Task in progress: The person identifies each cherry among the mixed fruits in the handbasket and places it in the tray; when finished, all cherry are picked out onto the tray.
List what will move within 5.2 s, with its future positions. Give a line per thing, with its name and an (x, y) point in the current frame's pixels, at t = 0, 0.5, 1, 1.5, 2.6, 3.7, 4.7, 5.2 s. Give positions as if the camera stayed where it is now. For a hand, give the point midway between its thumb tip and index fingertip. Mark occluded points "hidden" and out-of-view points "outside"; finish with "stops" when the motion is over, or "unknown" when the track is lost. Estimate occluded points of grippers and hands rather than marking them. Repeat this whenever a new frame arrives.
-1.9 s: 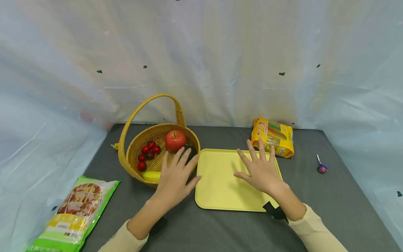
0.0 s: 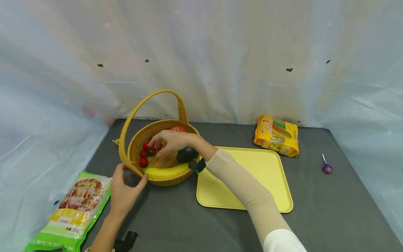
red cherry: (143, 162) (143, 162) (142, 164) (143, 166) (213, 137) (212, 155) stops
right hand: (149, 152) (137, 158) (136, 164) (136, 169) (207, 138) (208, 157) (192, 138) (146, 143)

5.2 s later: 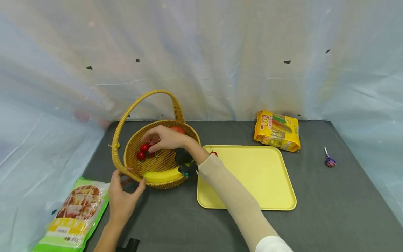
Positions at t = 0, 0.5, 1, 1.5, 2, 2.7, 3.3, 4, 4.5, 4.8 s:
red cherry: (141, 155) (140, 162) (140, 169) (139, 170) (146, 161) (193, 136) (226, 147) (225, 154) stops
right hand: (142, 146) (131, 156) (131, 165) (133, 172) (140, 162) (189, 138) (222, 148) (219, 156) (219, 156) (216, 148)

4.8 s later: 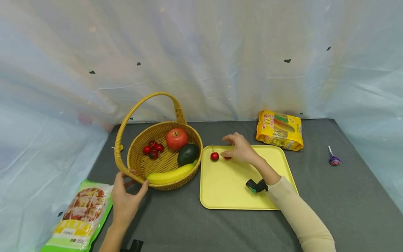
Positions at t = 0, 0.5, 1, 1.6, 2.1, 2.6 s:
right hand: (218, 148) (169, 142) (139, 153) (144, 159) (146, 161) (138, 149)

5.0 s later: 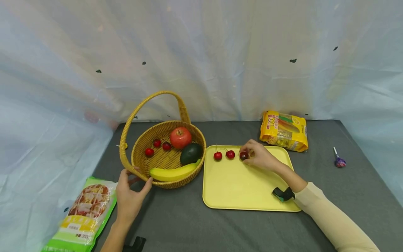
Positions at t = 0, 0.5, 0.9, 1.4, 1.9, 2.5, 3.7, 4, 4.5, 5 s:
red cherry: (149, 153) (149, 153) (149, 153) (149, 153) (148, 153) (148, 153) (216, 139) (249, 148) (256, 155) (256, 156)
right hand: (239, 158) (226, 153) (188, 148) (149, 148) (137, 149) (142, 160) (208, 143) (242, 151) (250, 156) (250, 156)

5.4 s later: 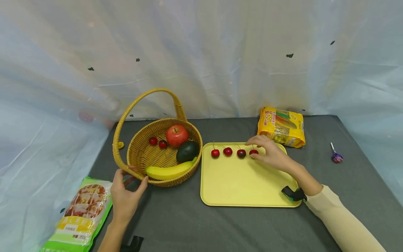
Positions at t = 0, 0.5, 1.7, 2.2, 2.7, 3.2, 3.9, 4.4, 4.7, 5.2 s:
red cherry: (163, 144) (163, 144) hidden hidden (148, 142) (204, 146) (269, 148) (266, 152) stops
right hand: (246, 151) (213, 144) (144, 149) (152, 157) (141, 151) (195, 150) (263, 149) (261, 153) (261, 154) (265, 152)

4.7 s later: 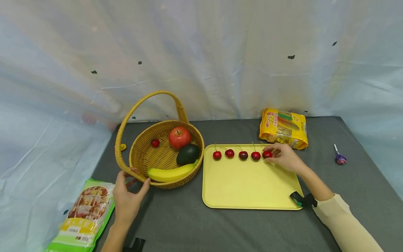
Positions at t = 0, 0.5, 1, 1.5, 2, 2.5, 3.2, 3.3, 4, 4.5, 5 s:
red cherry: (155, 143) (155, 143) (155, 143) (155, 143) hidden hidden (147, 155) (148, 158) (146, 163) (152, 147) (205, 146)
right hand: (263, 156) (266, 153) (241, 141) (175, 137) (134, 149) (139, 145) (143, 156) (144, 158) (143, 168) (146, 151) (198, 150)

